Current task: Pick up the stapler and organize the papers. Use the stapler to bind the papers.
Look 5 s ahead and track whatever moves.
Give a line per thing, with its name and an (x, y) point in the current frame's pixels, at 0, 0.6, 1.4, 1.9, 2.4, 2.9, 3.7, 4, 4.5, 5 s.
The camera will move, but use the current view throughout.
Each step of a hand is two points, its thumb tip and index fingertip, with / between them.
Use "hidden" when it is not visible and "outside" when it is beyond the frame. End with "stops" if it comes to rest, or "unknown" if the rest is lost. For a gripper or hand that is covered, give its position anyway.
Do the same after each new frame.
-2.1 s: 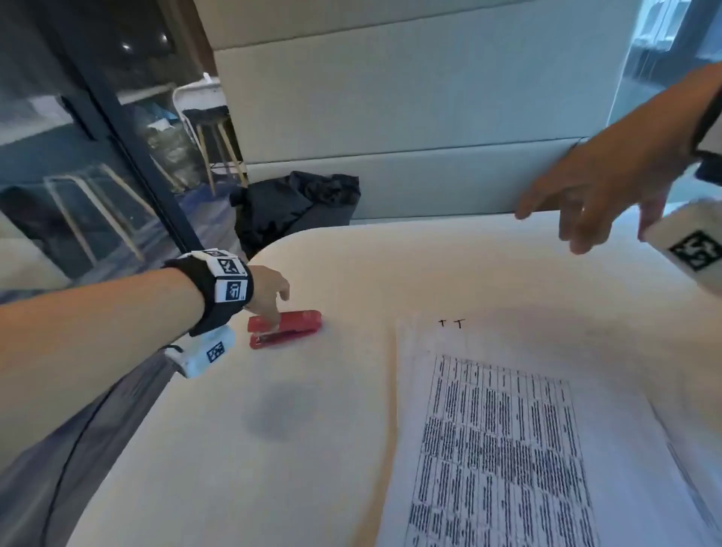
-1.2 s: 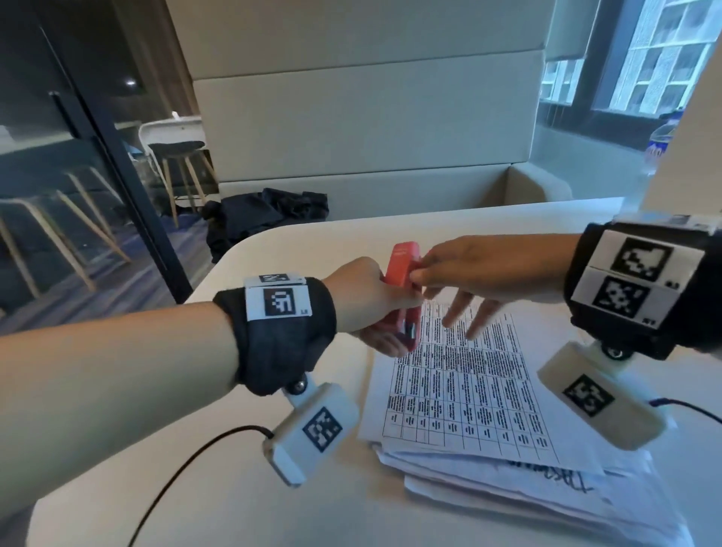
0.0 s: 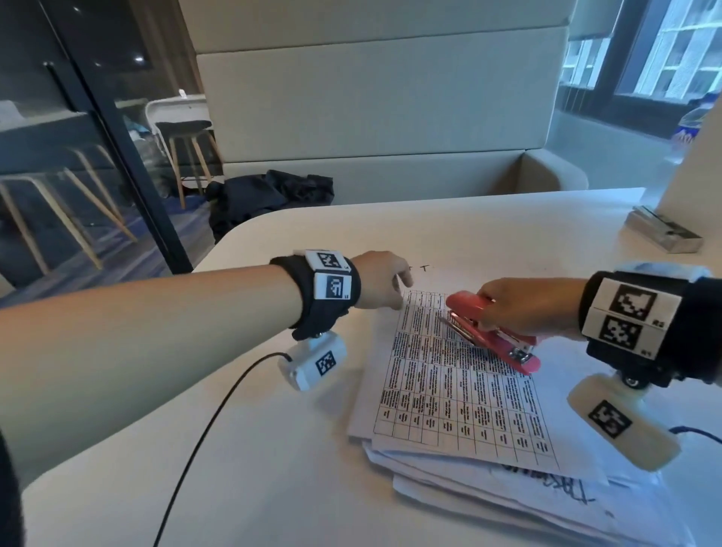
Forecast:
red stapler: (491, 332) (498, 352) (430, 424) (515, 338) (324, 388) (294, 425) (272, 432) (265, 435) (270, 430) (260, 438)
set of sheets printed with a table: (465, 381) (474, 392) (317, 353) (407, 382) (405, 424) (399, 439) (394, 454) stops
left hand: (408, 304)/(412, 286) (421, 302)/(405, 281) (197, 354)/(193, 354) (293, 407)/(285, 340) (304, 451)/(298, 364) (271, 492)/(302, 351) (271, 487)/(306, 357) (271, 497)/(302, 356) (272, 493)/(298, 351) (262, 504)/(307, 364)
right hand: (464, 312)/(476, 329) (479, 369)/(475, 347) (414, 419)/(427, 417) (500, 341)/(510, 341) (328, 390)/(336, 383) (296, 444)/(300, 422) (262, 450)/(262, 399) (254, 457)/(262, 413) (251, 455)/(260, 392) (256, 459)/(256, 417)

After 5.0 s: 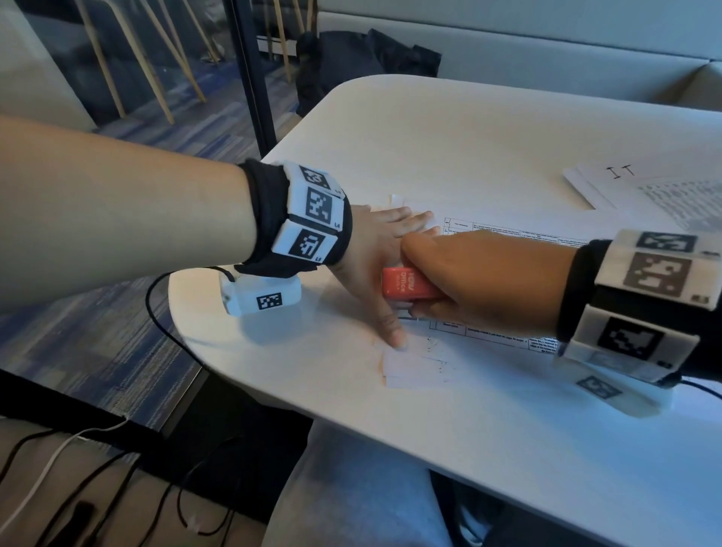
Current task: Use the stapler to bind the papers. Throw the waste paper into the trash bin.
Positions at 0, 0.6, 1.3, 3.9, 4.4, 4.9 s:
red stapler: (411, 284) (455, 227) (438, 253) hidden (454, 260) (465, 221)
set of sheets printed with a table: (513, 344) (518, 321) stops
left hand: (404, 343)/(442, 233) (437, 280)/(438, 271) (375, 248)/(380, 245) unknown
right hand: (403, 302)/(409, 263) (433, 256)/(452, 219) (417, 291)/(438, 269) unknown

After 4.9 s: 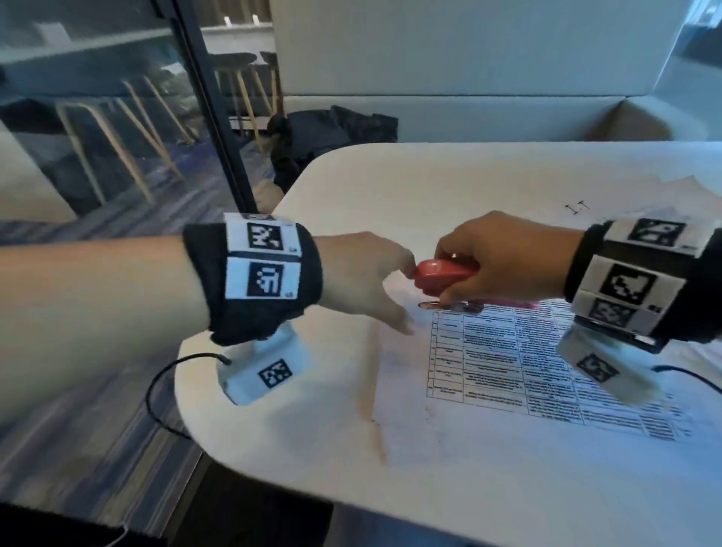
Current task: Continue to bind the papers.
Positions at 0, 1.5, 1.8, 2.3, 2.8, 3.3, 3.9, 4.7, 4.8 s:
red stapler: (451, 280) (411, 308) (411, 311) (410, 334) (429, 302) (463, 308) (464, 315) (495, 342) (494, 343)
set of sheets printed with a table: (530, 361) (546, 375) (545, 376) (548, 378) (534, 379) (530, 379) (538, 378) (550, 394) (549, 395)
left hand: (421, 325)/(414, 276) (429, 381)/(429, 293) (426, 381)/(428, 292) (426, 381)/(417, 335) (427, 382)/(425, 280) (423, 385)/(420, 275) (409, 357)/(415, 298) (446, 349)/(410, 340) (444, 347)/(409, 340)
right hand: (433, 294)/(433, 270) (411, 327)/(400, 295) (416, 328)/(397, 293) (412, 308)/(416, 318) (405, 322)/(409, 294) (404, 309)/(417, 296) (409, 326)/(426, 304) (444, 346)/(453, 323) (445, 347)/(454, 324)

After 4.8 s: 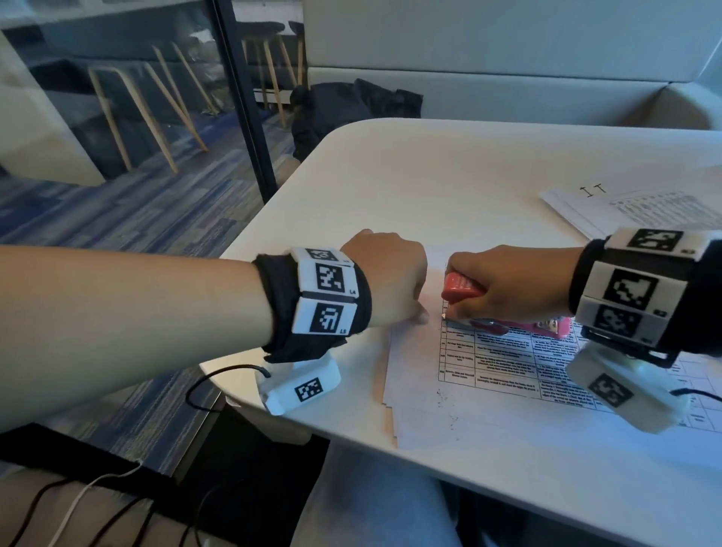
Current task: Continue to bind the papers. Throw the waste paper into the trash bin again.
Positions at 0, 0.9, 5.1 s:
red stapler: (487, 308) (473, 258) (575, 249)
set of sheets printed with a table: (536, 361) (525, 347) hidden
left hand: (439, 309)/(407, 302) (423, 298)/(404, 298) unknown
right hand: (440, 309)/(451, 290) (434, 301)/(449, 287) (536, 237)/(549, 239)

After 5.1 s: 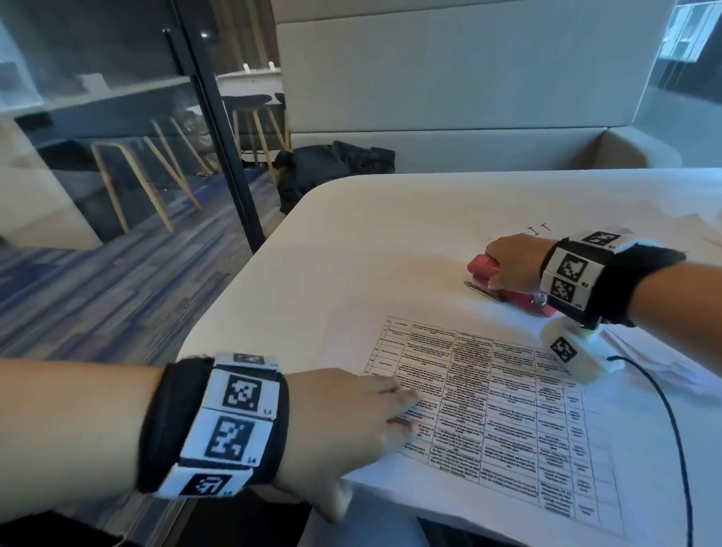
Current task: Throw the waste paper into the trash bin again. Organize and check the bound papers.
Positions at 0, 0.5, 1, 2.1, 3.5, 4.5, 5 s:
red stapler: (505, 288) (534, 264) (534, 264) (534, 264) (534, 264) (534, 264) (515, 284)
set of sheets printed with a table: hidden (407, 348) (381, 323) (438, 215) (434, 204) (430, 223) (394, 255)
right hand: (486, 276)/(498, 277) (429, 373)/(424, 311) (414, 333)/(427, 284) (533, 52)/outside (527, 65)/(569, 6) (471, 229)/(475, 207) (501, 287)/(520, 286)

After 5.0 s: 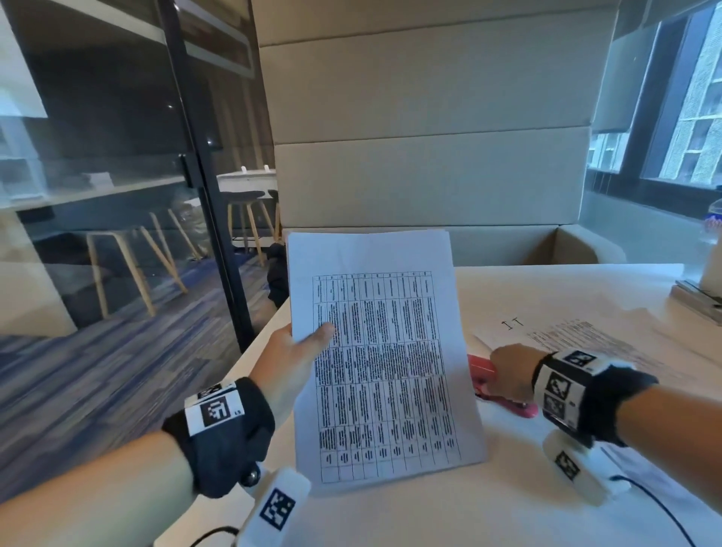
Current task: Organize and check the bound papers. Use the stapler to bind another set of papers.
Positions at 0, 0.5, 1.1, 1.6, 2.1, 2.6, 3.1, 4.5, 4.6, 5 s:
red stapler: (494, 383) (484, 230) (501, 163) (463, 186) (453, 195) (494, 245) (502, 441) (503, 448) stops
set of sheets printed with a table: (381, 361) (359, 360) hidden (507, 448) (504, 454) (377, 354) (354, 335) (498, 357) stops
printed sheet marked IT: (581, 336) (581, 336) (581, 336) (581, 336) (581, 336) (581, 336) (581, 336) (581, 336) (696, 310) outside
left hand: (335, 317)/(332, 302) (333, 313)/(335, 301) (376, 329)/(396, 338) (425, 330)/(443, 351) (427, 334)/(441, 357) (344, 314)/(336, 317) (319, 326)/(301, 303) (521, 328)/(496, 317) (523, 323)/(507, 317) (544, 275)/(517, 256)
right hand: (483, 385)/(500, 382) (483, 241)/(498, 253) (504, 134)/(491, 142) (459, 165)/(448, 175) (469, 149)/(450, 205) (464, 245)/(483, 225) (481, 455)/(482, 434) (598, 416)/(583, 390) (598, 417)/(577, 386) (612, 371)/(619, 372)

